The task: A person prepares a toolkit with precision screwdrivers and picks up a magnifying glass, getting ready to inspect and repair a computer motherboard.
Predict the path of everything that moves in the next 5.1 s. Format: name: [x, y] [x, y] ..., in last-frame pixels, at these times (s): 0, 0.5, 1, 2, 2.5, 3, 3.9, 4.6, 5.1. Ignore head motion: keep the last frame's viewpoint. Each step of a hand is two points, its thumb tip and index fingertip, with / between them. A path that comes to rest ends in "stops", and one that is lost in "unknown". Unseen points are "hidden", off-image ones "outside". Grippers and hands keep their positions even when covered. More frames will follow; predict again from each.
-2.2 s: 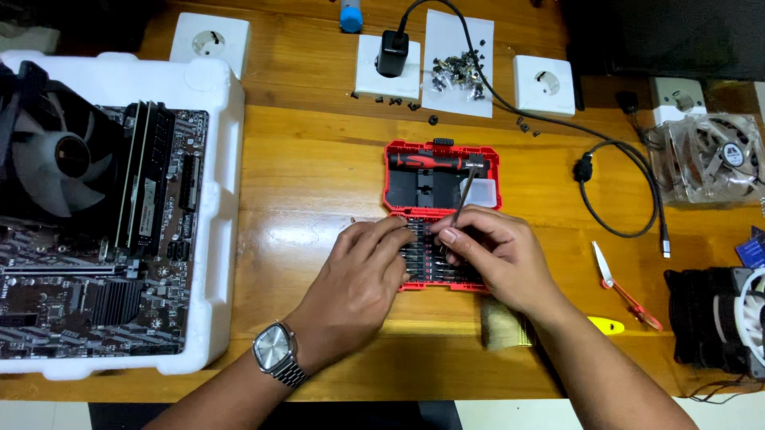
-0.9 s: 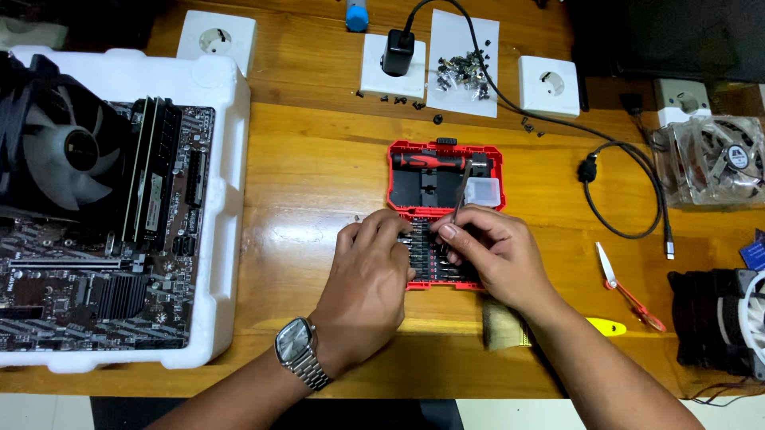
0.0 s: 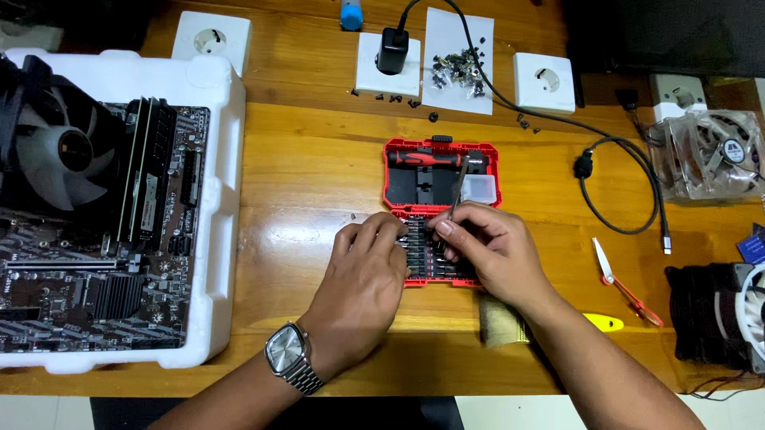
thin metal extension rod: [459, 189] [459, 188] [459, 188] [456, 190] [464, 191] [478, 177] stops
left hand: [396, 265]/[396, 266] [388, 265]/[390, 277] [387, 270]/[392, 277] [400, 269]/[399, 274] [401, 270]/[400, 274] [401, 269]/[397, 275] [390, 273]/[401, 271] [409, 273]/[400, 276] [403, 272]/[399, 269]
right hand: [440, 226]/[432, 231] [441, 226]/[434, 230] [440, 226]/[433, 231] [439, 228]/[431, 233] [444, 225]/[434, 230] [456, 210]/[447, 217] stops

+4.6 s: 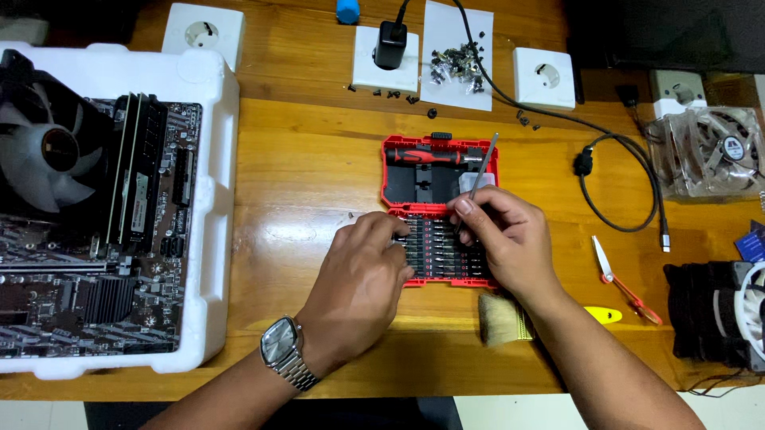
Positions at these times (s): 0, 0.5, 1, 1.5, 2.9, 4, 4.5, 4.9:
thin metal extension rod: [482, 172] [481, 173] [480, 173] [479, 173] [477, 175] [476, 175] [498, 157] [510, 146]
left hand: [409, 273]/[399, 276] [403, 272]/[399, 269] [400, 268]/[396, 270] [384, 274]/[392, 277] [405, 272]/[395, 276] [389, 275]/[389, 276] [393, 279]/[382, 263] [391, 279]/[370, 270]
right hand: [460, 204]/[451, 213] [458, 206]/[449, 216] [458, 206]/[449, 216] [457, 207]/[450, 219] [456, 207]/[451, 224] [455, 210]/[447, 221] [481, 197]/[474, 178] [501, 176]/[501, 170]

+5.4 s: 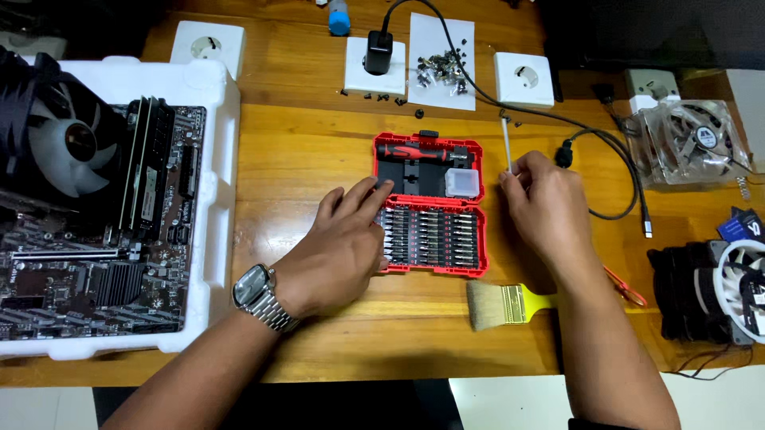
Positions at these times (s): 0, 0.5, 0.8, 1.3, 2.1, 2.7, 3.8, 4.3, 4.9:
red screwdriver bit case: [428, 203] [428, 203] [428, 203] [431, 207] [415, 216] [383, 252] [371, 270] [370, 271] [371, 259]
thin metal extension rod: [508, 150] [516, 172] [516, 179] [518, 185] stops
small screwdriver bit: hidden hidden hidden hidden [492, 199] [471, 293] hidden hidden hidden
left hand: [382, 261]/[365, 253] [374, 267]/[367, 263] [377, 252]/[365, 247] [400, 246]/[400, 245] [367, 281]/[375, 287] [409, 330]/[405, 277] [421, 350]/[411, 278] [420, 351]/[413, 284] [423, 332]/[411, 272]
right hand: [505, 175]/[514, 177] [514, 191]/[525, 195] [520, 189]/[527, 195] [415, 252]/[407, 244] [490, 208]/[493, 201] [474, 306]/[478, 300] [451, 323]/[457, 326] [445, 315]/[448, 319] [442, 321]/[448, 293]

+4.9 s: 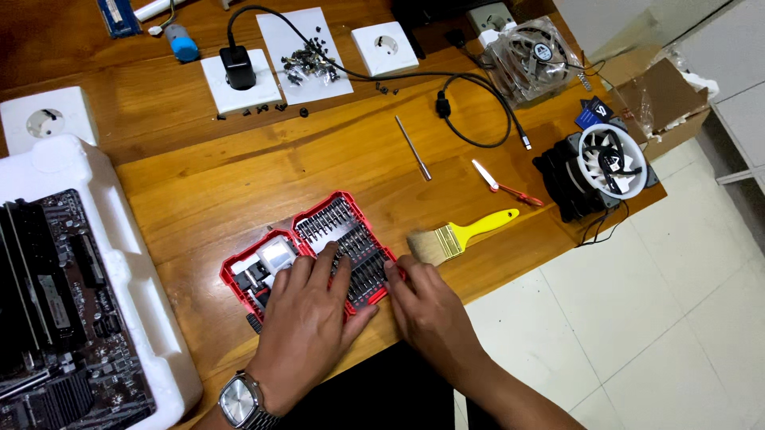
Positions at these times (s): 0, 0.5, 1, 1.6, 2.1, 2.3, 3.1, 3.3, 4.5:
red screwdriver bit case: [308, 263] [311, 262] [308, 242] [310, 226] [328, 222] [326, 220] [324, 218] [309, 220] [338, 225]
thin metal extension rod: [414, 148] [414, 148] [414, 148] [414, 148] [414, 148] [399, 125] [409, 114] [403, 108] [344, 177]
left hand: [378, 304]/[347, 260] [376, 307]/[347, 260] [358, 292]/[341, 255] [349, 279]/[334, 240] [360, 281]/[353, 239] [360, 282]/[352, 239] [344, 260]/[331, 229] [307, 242]/[301, 217] [301, 238]/[279, 200]
right hand: [390, 288]/[385, 263] [443, 332]/[453, 316] [498, 286]/[508, 299] [492, 250]/[508, 216] [419, 168]/[421, 149] [413, 150]/[406, 144] [420, 135]/[412, 130] [406, 117]/[394, 109] [344, 184]/[338, 174]

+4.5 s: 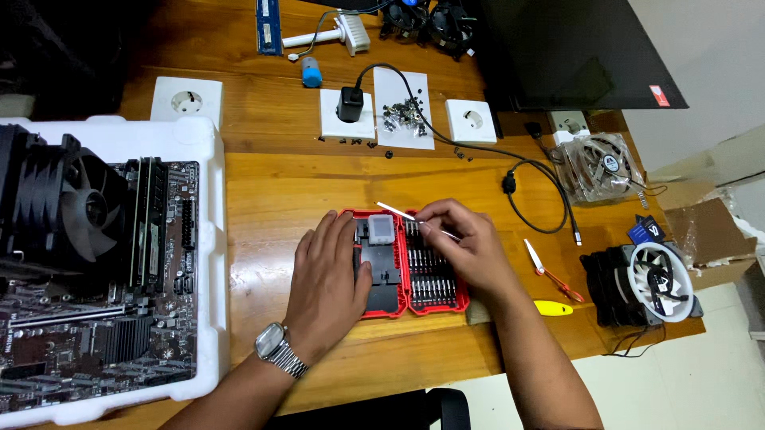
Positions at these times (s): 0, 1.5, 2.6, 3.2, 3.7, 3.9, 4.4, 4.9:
red screwdriver bit case: [400, 263] [402, 273] stops
thin metal extension rod: [417, 222] [369, 266] [371, 275] [370, 278] [371, 281] [370, 282] [370, 283] [374, 289]
left hand: [365, 263]/[357, 224] [363, 272]/[365, 239] [372, 266]/[360, 221] [371, 264]/[358, 223] [370, 263]/[361, 235] [369, 258]/[361, 233] [370, 262]/[359, 238] [368, 272]/[357, 229]
right hand: [420, 228]/[417, 218] [375, 306]/[375, 272] [377, 334]/[377, 314] [383, 315]/[385, 300] [380, 322]/[383, 296] [379, 318]/[383, 295] [378, 325]/[375, 295] [379, 296]/[388, 269]

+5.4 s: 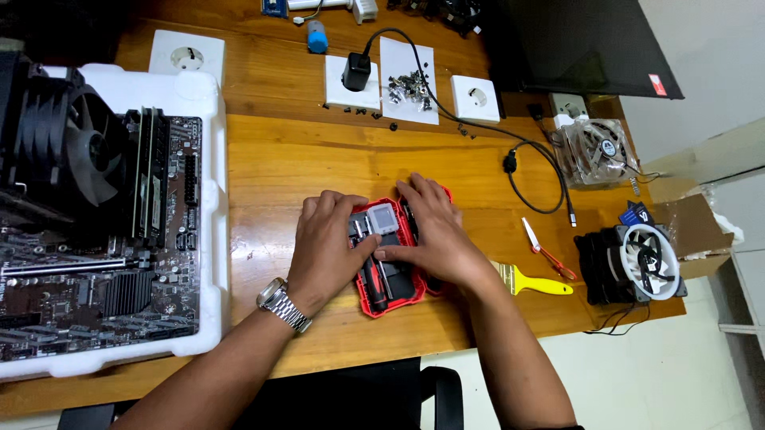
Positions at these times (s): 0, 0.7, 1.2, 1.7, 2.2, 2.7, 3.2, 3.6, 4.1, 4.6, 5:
red screwdriver bit case: [406, 248] [408, 251] [425, 262] [430, 262] stops
thin metal extension rod: [378, 259] [382, 263] [398, 279] [403, 280] [402, 281] [403, 281] [402, 280] [402, 278] [402, 279] [402, 277] [411, 285]
left hand: [376, 241]/[365, 203] [366, 219]/[360, 209] [379, 256]/[363, 250] [389, 265]/[363, 265] [386, 265]/[364, 264] [382, 265]/[365, 263] [381, 263]/[365, 261] [417, 284]/[394, 229] [418, 288]/[395, 227] [419, 288]/[396, 225] [418, 281]/[395, 222]
right hand: [378, 254]/[399, 186] [375, 245]/[392, 187] [387, 272]/[426, 208] [392, 274]/[431, 225] [396, 275]/[425, 227] [396, 275]/[425, 226] [397, 274]/[424, 226] [402, 278]/[424, 229] [405, 279]/[425, 226] [403, 277]/[426, 225] [446, 278]/[449, 251]

